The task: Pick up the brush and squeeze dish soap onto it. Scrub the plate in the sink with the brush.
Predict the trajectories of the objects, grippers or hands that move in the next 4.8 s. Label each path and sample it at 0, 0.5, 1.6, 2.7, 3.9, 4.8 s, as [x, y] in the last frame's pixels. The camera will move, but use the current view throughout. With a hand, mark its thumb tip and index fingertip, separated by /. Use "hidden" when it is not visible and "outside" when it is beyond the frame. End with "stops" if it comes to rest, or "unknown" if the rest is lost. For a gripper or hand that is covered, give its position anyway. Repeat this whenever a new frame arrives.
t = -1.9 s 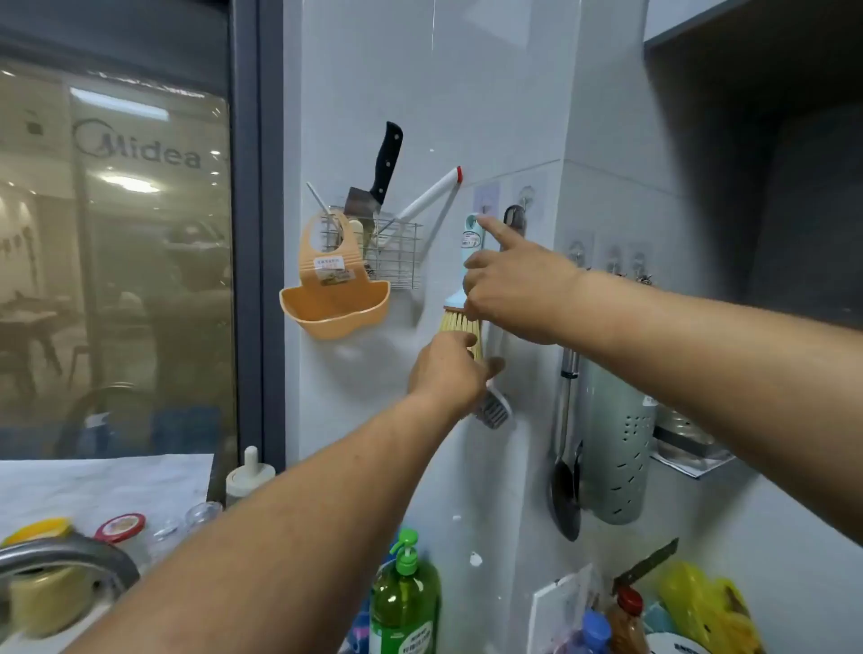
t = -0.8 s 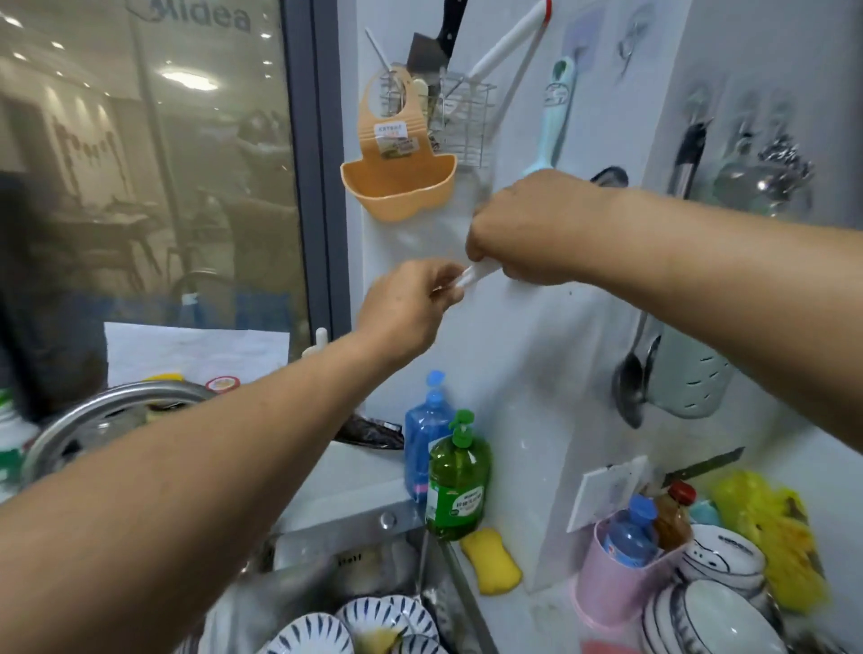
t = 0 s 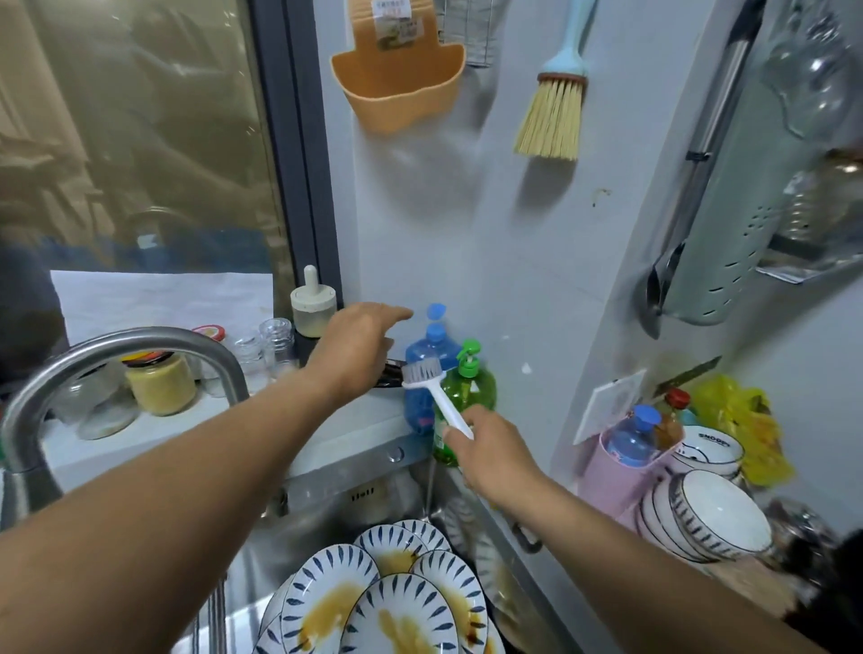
white long-handled dish brush: [465, 432] [482, 458] [465, 432] [470, 456] [418, 527] [444, 531]
blue-striped plate with a long sauce streak: [399, 623] [399, 623] [399, 623] [399, 623] [375, 607] [353, 564]
left hand: [386, 337]/[406, 306] [410, 355]/[445, 325] [417, 360]/[465, 337] [348, 490]/[357, 470] outside/[340, 629] [350, 647]/[344, 593]
right hand: [443, 425]/[454, 434] [468, 452]/[478, 465] [452, 428]/[457, 440] [455, 450]/[461, 457] [400, 525]/[409, 540] [434, 536]/[399, 516]

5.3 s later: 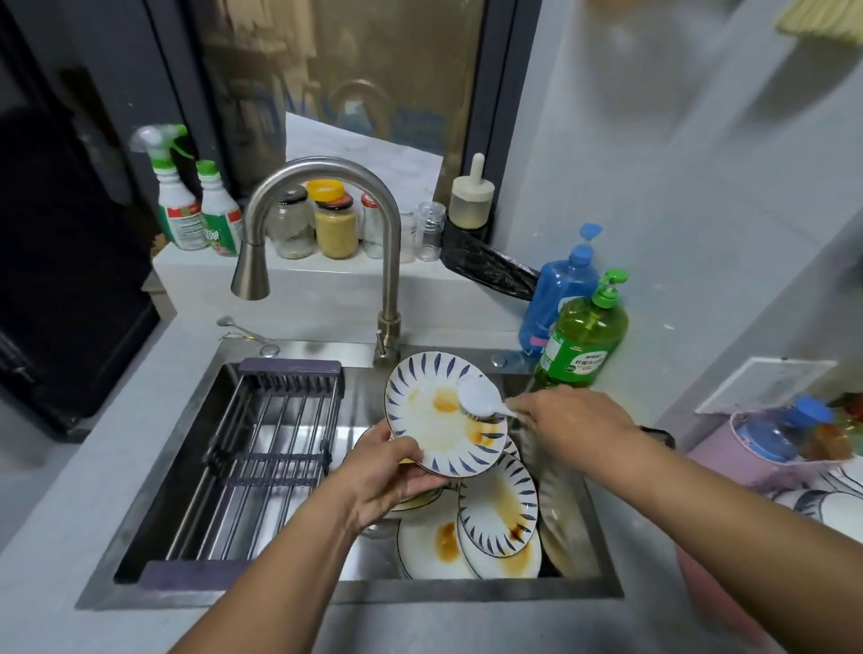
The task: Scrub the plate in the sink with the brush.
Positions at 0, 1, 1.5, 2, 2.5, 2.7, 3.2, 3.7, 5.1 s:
white long-handled dish brush: [539, 421] [538, 424] [488, 436] [539, 421] [533, 399] [503, 406] [511, 455] [520, 378] [478, 424]
blue-striped plate with a long sauce streak: [445, 414] [433, 394] [451, 402] [426, 408] [438, 403] [454, 419] [435, 409] [458, 445] [453, 413]
left hand: [425, 464]/[429, 428] [413, 450]/[413, 409] [434, 474]/[440, 431] [414, 469]/[410, 426] [402, 412]/[417, 416] [435, 430]/[439, 429] [392, 398]/[420, 416] [417, 419]/[434, 435] [409, 395]/[435, 405]
right hand: [538, 412]/[504, 404] [536, 425]/[509, 426] [470, 433]/[448, 420] [535, 416]/[507, 421] [536, 402]/[494, 390] [486, 399]/[463, 391] [494, 454]/[471, 440] [523, 381]/[467, 364] [454, 409]/[441, 398]

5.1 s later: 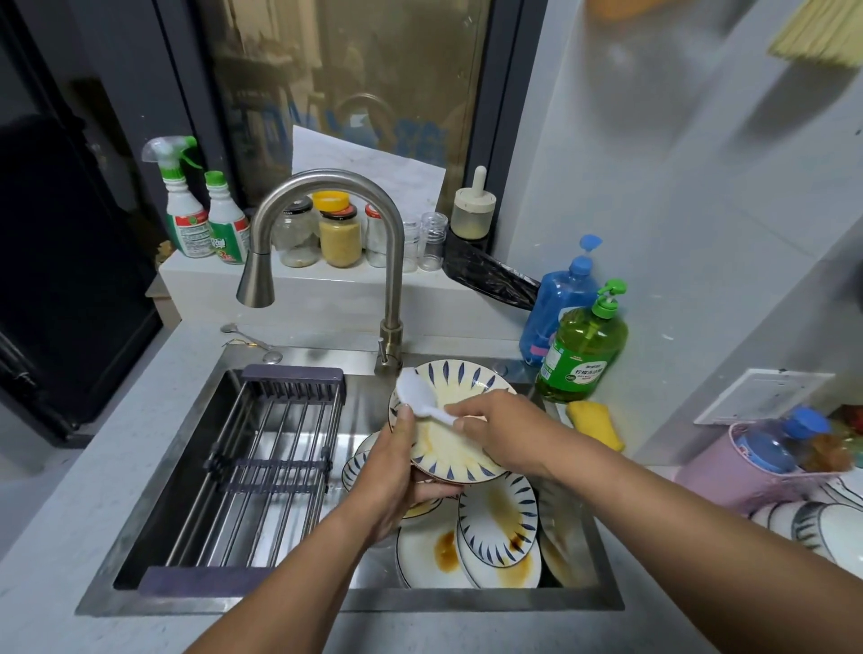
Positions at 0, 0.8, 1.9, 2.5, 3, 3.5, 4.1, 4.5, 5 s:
white long-handled dish brush: [479, 432] [513, 420] [690, 440] [681, 447] [660, 448] [652, 462] [614, 467] [596, 461] [555, 442]
blue-striped plate with a long sauce streak: [454, 421] [465, 450] [580, 488] [611, 512] [612, 510] [611, 522] stops
blue-striped plate with a dark sauce spot: [498, 514] [498, 514] [498, 514] [498, 514] [498, 514] [498, 514] [497, 509] [490, 497] [461, 429]
left hand: [411, 403]/[436, 413] [410, 405]/[439, 424] [545, 440]/[545, 459] [584, 471]/[580, 485] [590, 480]/[574, 478] [494, 474]/[488, 482] [458, 499]/[460, 496] [457, 493]/[462, 495] [446, 467]/[442, 446]
right hand: [455, 417]/[443, 406] [496, 420]/[468, 415] [661, 405]/[640, 390] [662, 408]/[641, 392] [641, 412]/[624, 397] [631, 426]/[614, 411] [596, 437]/[580, 420] [581, 435]/[565, 419] [537, 434]/[521, 426]

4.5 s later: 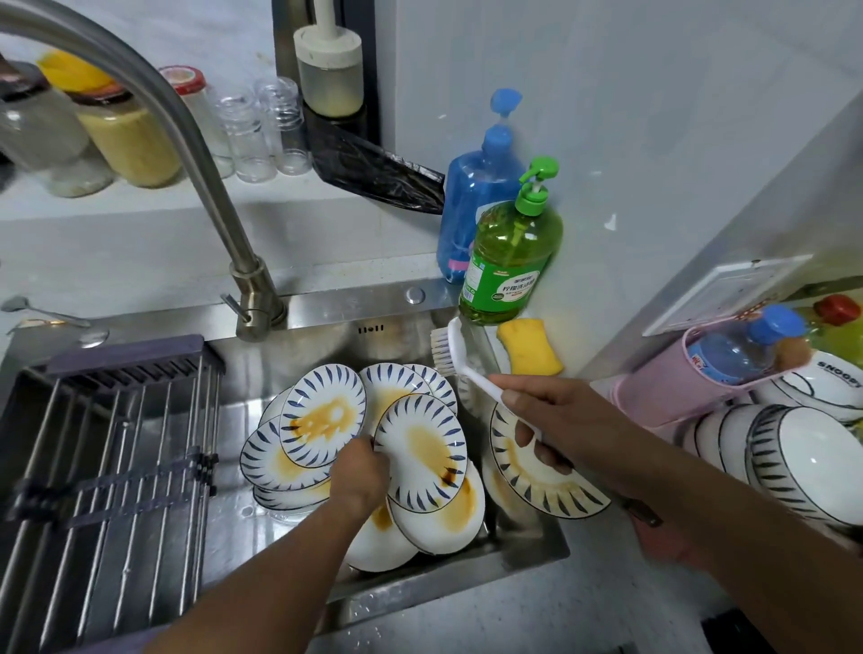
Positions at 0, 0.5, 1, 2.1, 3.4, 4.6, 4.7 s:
white long-handled dish brush: [529, 422] [474, 410] [365, 420] [422, 416] [451, 454] [477, 435] [452, 451]
blue-striped plate with a dark sauce spot: [419, 452] [363, 396] [325, 410] [334, 432] [302, 401] [323, 430] [331, 434]
left hand: [378, 459]/[384, 459] [344, 455]/[339, 424] [312, 487]/[316, 434] [318, 532]/[311, 447] [302, 498]/[287, 416] [264, 468]/[297, 436] [278, 472]/[303, 437]
right hand: [508, 392]/[487, 369] [449, 405]/[430, 393] [336, 417]/[320, 396] [393, 419]/[373, 407] [422, 462]/[398, 452] [452, 449]/[406, 424] [419, 467]/[379, 435]

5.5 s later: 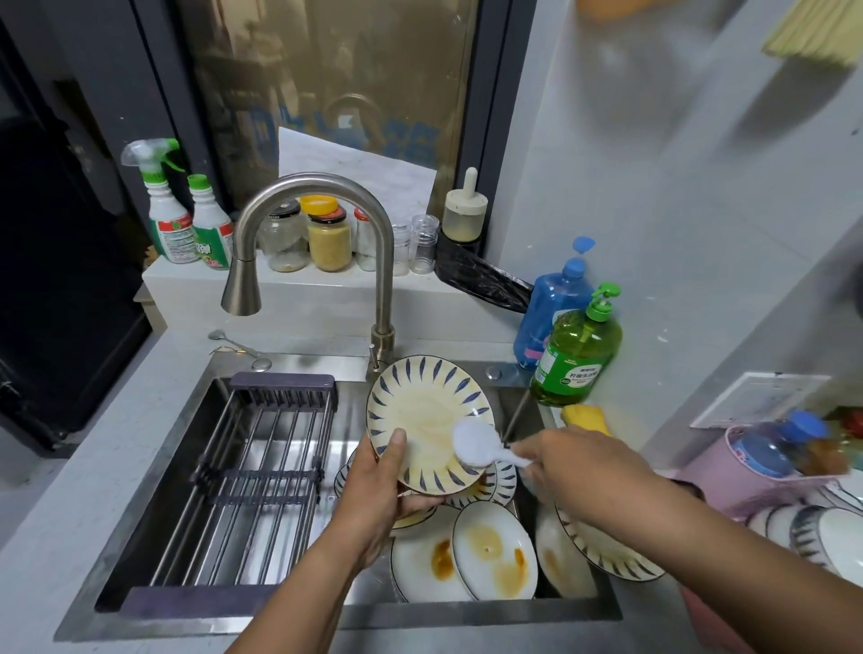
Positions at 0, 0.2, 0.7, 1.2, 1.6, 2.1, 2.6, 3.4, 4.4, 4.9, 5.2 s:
white long-handled dish brush: [546, 469] [541, 432] [531, 427] [539, 440] [514, 434] [542, 473] [670, 427] [698, 462] [667, 463] [596, 448] [554, 445]
blue-striped plate with a dark sauce spot: [430, 425] [461, 443] [464, 453] [458, 445] [466, 450] [454, 427] [570, 483] [603, 509] [613, 511] [611, 524] [611, 524]
left hand: [405, 431]/[404, 419] [435, 447]/[437, 434] [441, 461]/[444, 447] [434, 450]/[432, 434] [444, 452]/[447, 441] [419, 420]/[427, 421] [528, 440]/[528, 454] [556, 460]/[563, 476] [586, 473]/[554, 452] [435, 476]/[441, 496] [381, 486]/[383, 492]
right hand: [534, 463]/[516, 462] [527, 426]/[506, 417] [520, 429]/[492, 413] [522, 437]/[513, 442] [494, 432]/[473, 424] [513, 460]/[493, 454] [640, 381]/[622, 365] [674, 418]/[653, 401] [646, 425]/[628, 409] [574, 413]/[560, 399] [536, 416]/[520, 402]

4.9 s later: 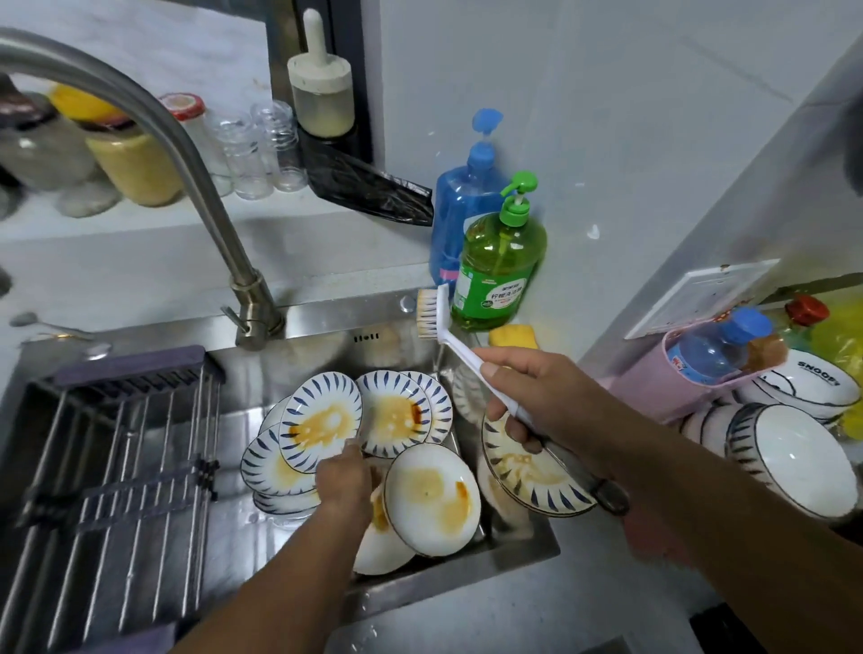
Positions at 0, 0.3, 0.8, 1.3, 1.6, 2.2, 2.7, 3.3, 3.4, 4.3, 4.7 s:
white long-handled dish brush: [512, 405] [464, 407] [434, 395] [446, 388] [443, 388] [408, 440] [368, 429] [394, 457] [371, 443] [379, 439] [424, 462]
white dark-rimmed dish: [431, 499] [431, 499] [431, 499] [429, 496] [412, 477] [339, 406] [332, 422] [295, 408] [325, 410] [337, 432] [286, 412]
left hand: [351, 440]/[363, 457] [294, 461]/[298, 465] [385, 480]/[383, 495] [385, 507]/[391, 498] [365, 489]/[376, 470] [325, 458]/[326, 426] [321, 495]/[333, 437] [313, 480]/[300, 423] [333, 491]/[328, 424] [343, 517]/[335, 440] [279, 443]/[269, 419]
right hand: [484, 364]/[466, 348] [439, 373]/[418, 358] [408, 361]/[395, 347] [421, 354]/[407, 340] [418, 355]/[399, 343] [381, 437]/[364, 417] [342, 429]/[319, 407] [364, 458]/[345, 433] [337, 442]/[319, 414] [350, 443]/[319, 419] [405, 464]/[397, 455]

